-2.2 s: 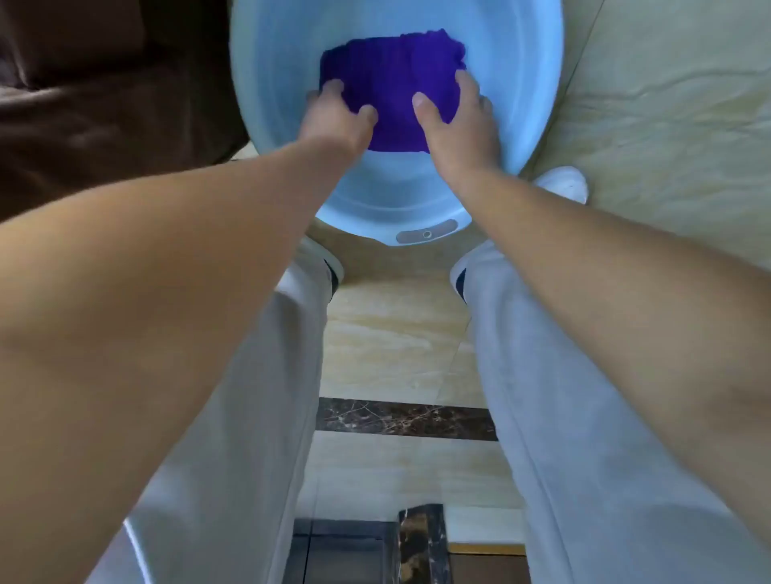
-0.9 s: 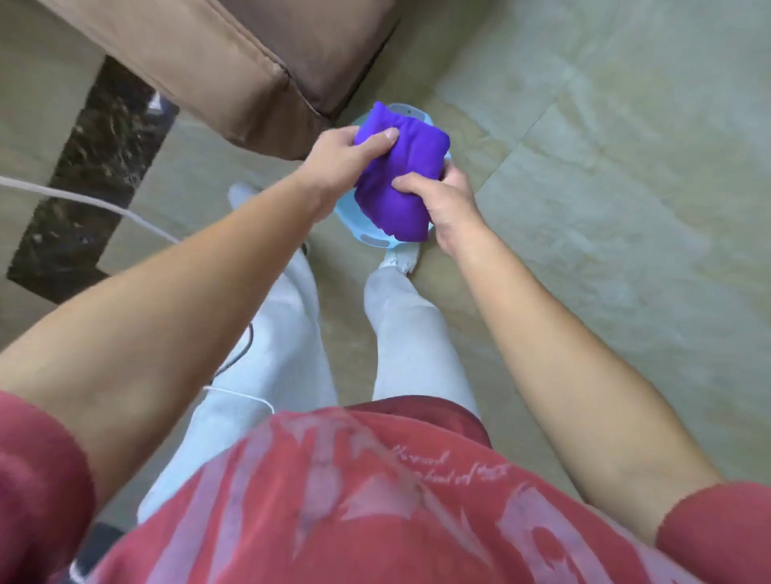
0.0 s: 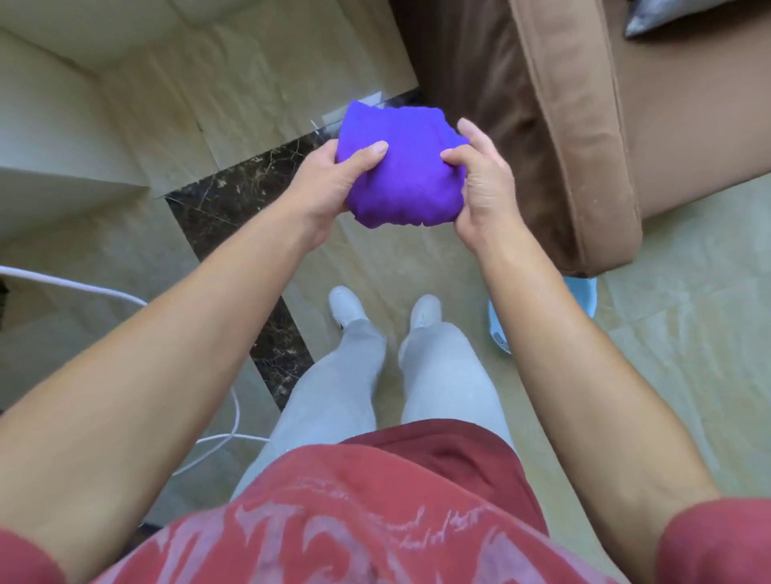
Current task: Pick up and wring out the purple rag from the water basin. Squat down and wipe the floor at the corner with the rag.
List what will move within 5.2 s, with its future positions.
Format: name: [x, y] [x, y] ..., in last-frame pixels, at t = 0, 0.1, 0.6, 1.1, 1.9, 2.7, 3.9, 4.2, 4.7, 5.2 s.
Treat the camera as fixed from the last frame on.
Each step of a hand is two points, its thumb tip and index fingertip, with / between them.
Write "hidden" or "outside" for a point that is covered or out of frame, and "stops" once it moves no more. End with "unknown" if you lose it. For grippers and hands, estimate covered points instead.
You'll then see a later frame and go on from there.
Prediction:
purple rag: [402, 165] [386, 124] outside outside outside outside [187, 51] [154, 66] [114, 83] [116, 88]
left hand: [382, 145]/[375, 149] [364, 110]/[362, 112] outside outside [298, 67]/[281, 37] [275, 92]/[257, 66] [208, 149]/[168, 145] [208, 147]/[167, 144] [208, 147]/[167, 144] [204, 216]/[176, 231]
right hand: [439, 160]/[451, 129] [421, 122]/[423, 90] outside outside [328, 19]/[323, 1] [355, 4]/outside [187, 90]/[176, 58] [161, 104]/[145, 74] [130, 116]/[109, 93] [121, 110]/[109, 95]

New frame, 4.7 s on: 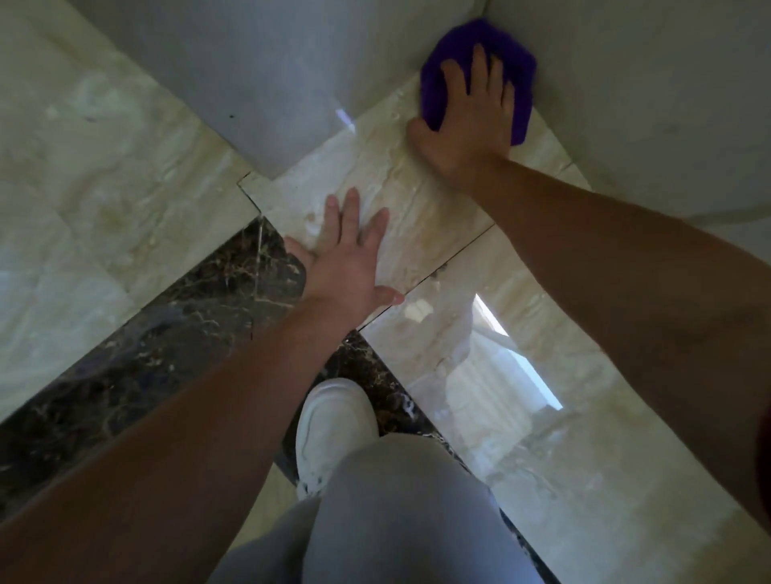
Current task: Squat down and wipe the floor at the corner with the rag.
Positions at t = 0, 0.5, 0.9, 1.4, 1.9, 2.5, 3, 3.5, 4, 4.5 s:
purple rag: [477, 79] [469, 85] [335, 186] [263, 216] [196, 196] [145, 126] [81, 48] outside outside outside
left hand: [402, 294]/[380, 205] [236, 325]/[179, 263] [198, 353]/[123, 287] [195, 353]/[124, 282] [94, 277]/[52, 243] [40, 253]/outside outside outside outside outside
right hand: [417, 120]/[451, 67] [424, 104]/[446, 67] [292, 230]/[299, 177] [246, 273]/[231, 207] [184, 238]/[171, 178] [139, 167]/[121, 112] [78, 92]/[66, 37] outside outside outside

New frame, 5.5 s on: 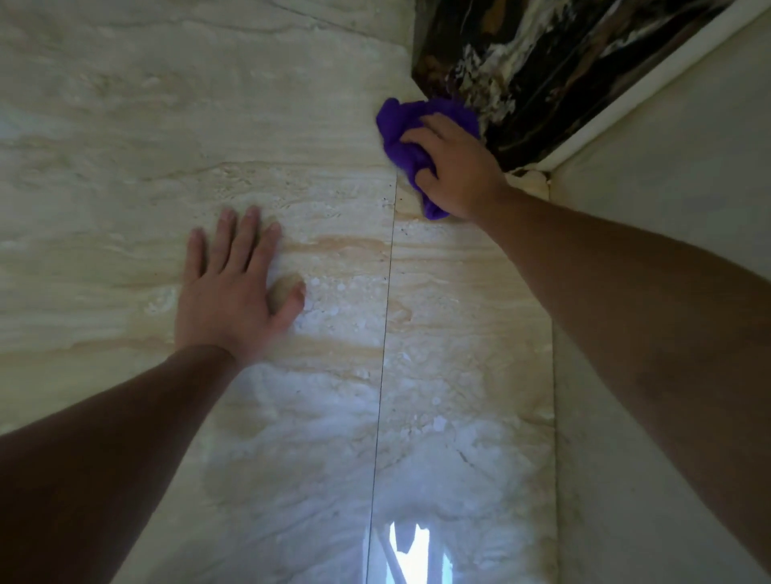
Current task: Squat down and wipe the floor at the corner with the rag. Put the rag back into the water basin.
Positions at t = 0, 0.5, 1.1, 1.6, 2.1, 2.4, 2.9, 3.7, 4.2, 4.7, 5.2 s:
purple rag: [426, 147] [514, 201] [527, 383] [523, 501] outside hidden hidden hidden hidden hidden hidden
left hand: [295, 284]/[266, 223] [295, 281]/[268, 221] [340, 433]/[279, 369] outside/[283, 509] outside unknown
right hand: [422, 178]/[410, 144] [499, 236]/[501, 199] [512, 439]/[512, 370] [506, 561]/[499, 491] outside unknown

